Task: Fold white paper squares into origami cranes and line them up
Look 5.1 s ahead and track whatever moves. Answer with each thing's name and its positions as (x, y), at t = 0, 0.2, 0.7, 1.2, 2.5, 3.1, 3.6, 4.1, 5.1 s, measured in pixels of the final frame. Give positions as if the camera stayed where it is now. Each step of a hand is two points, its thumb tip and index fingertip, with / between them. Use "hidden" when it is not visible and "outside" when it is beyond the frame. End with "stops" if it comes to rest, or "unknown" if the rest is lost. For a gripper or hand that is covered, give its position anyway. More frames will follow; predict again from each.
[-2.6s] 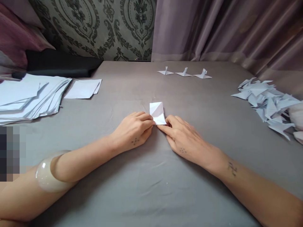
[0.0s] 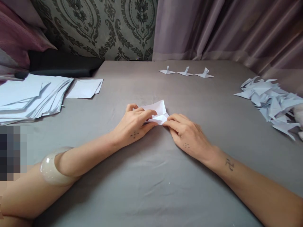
partly folded white paper crane: (158, 113) (158, 113) (159, 112) (163, 113) (159, 109) (161, 114) (160, 114) (162, 113) (165, 113)
left hand: (154, 121)/(156, 117) (150, 122)/(153, 119) (153, 118)/(156, 108) (160, 127)/(163, 125) (153, 116)/(157, 105) (161, 124)/(155, 129) (150, 119)/(158, 106) (160, 126)/(162, 125) (161, 130)/(169, 126)
right hand: (170, 125)/(163, 128) (173, 127)/(163, 128) (173, 128)/(162, 125) (176, 131)/(165, 133) (177, 117)/(171, 121) (172, 122)/(173, 126) (175, 125)/(166, 127) (175, 132)/(166, 133) (188, 126)/(180, 129)

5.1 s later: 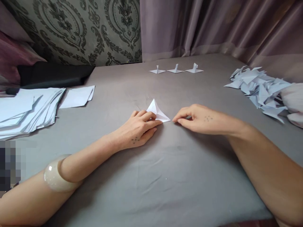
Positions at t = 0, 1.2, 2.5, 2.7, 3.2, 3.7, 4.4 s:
partly folded white paper crane: (157, 112) (158, 120) (144, 108) (145, 109) (150, 112) (154, 111) (153, 111)
left hand: (154, 129)/(162, 124) (156, 121)/(159, 113) (137, 102)/(142, 103) (136, 101)/(141, 105) (144, 105)/(144, 105) (149, 113)/(150, 108) (149, 113)/(151, 111)
right hand: (180, 122)/(173, 125) (160, 118)/(159, 120) (168, 102)/(169, 104) (156, 116)/(160, 112) (158, 114)/(156, 111) (160, 112)/(160, 107) (157, 115)/(157, 109)

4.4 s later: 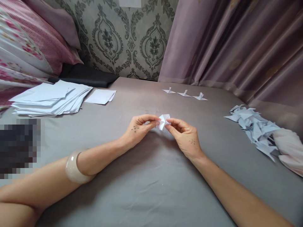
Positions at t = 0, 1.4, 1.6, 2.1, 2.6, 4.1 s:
partly folded white paper crane: (163, 122) (161, 131) (162, 131) (162, 126) (163, 127) (156, 123)
left hand: (160, 123)/(161, 122) (164, 127)/(160, 128) (164, 128)/(162, 122) (163, 127)/(159, 127) (165, 130)/(161, 128) (151, 124)/(154, 122)
right hand: (166, 126)/(167, 121) (165, 130)/(162, 128) (165, 127)/(163, 126) (169, 122)/(167, 121) (164, 126)/(162, 125) (160, 126)/(159, 123)

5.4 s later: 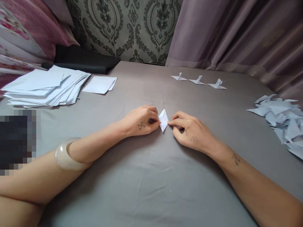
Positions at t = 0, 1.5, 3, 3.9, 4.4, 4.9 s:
partly folded white paper crane: (163, 120) (167, 111) (163, 122) (163, 123) (167, 118) (171, 111)
left hand: (159, 122)/(157, 126) (166, 116)/(161, 112) (159, 120)/(157, 123) (161, 121)/(159, 119) (167, 116)/(162, 117) (173, 116)/(166, 109)
right hand: (177, 128)/(167, 126) (168, 116)/(172, 108) (169, 120)/(169, 124) (176, 126)/(167, 126) (173, 117)/(173, 113) (172, 114)/(171, 113)

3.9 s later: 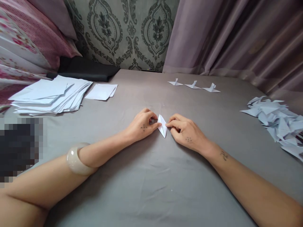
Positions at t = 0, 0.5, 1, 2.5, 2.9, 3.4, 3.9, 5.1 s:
partly folded white paper crane: (162, 125) (165, 121) (169, 114) (171, 118) (169, 119) (168, 118) (166, 119) (165, 125)
left hand: (160, 124)/(159, 122) (165, 119)/(160, 120) (170, 119)/(164, 112) (168, 121)/(167, 118) (167, 120)/(166, 119) (167, 120)/(166, 120) (168, 120)/(163, 119) (169, 121)/(168, 122)
right hand: (174, 128)/(166, 129) (171, 119)/(171, 116) (170, 117)/(169, 116) (175, 115)/(169, 120) (173, 119)/(169, 121) (170, 120)/(168, 120) (171, 126)/(164, 121) (169, 121)/(167, 120)

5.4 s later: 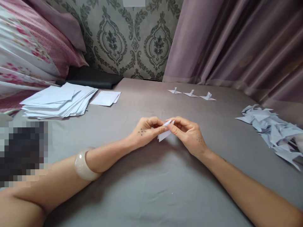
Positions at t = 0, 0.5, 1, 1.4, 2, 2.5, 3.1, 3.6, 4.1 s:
partly folded white paper crane: (165, 131) (166, 128) (165, 120) (165, 121) (163, 131) stops
left hand: (171, 129)/(168, 130) (169, 126)/(167, 127) (168, 125)/(167, 122) (168, 123)/(168, 124) (162, 128)/(161, 124) (156, 130)/(162, 132) (159, 129)/(158, 133) (159, 129)/(156, 133) (158, 130)/(158, 130)
right hand: (168, 126)/(167, 126) (168, 124)/(169, 123) (171, 125)/(171, 126) (170, 125)/(170, 126) (167, 128)/(167, 127) (170, 134)/(164, 132) (167, 129)/(167, 134) stops

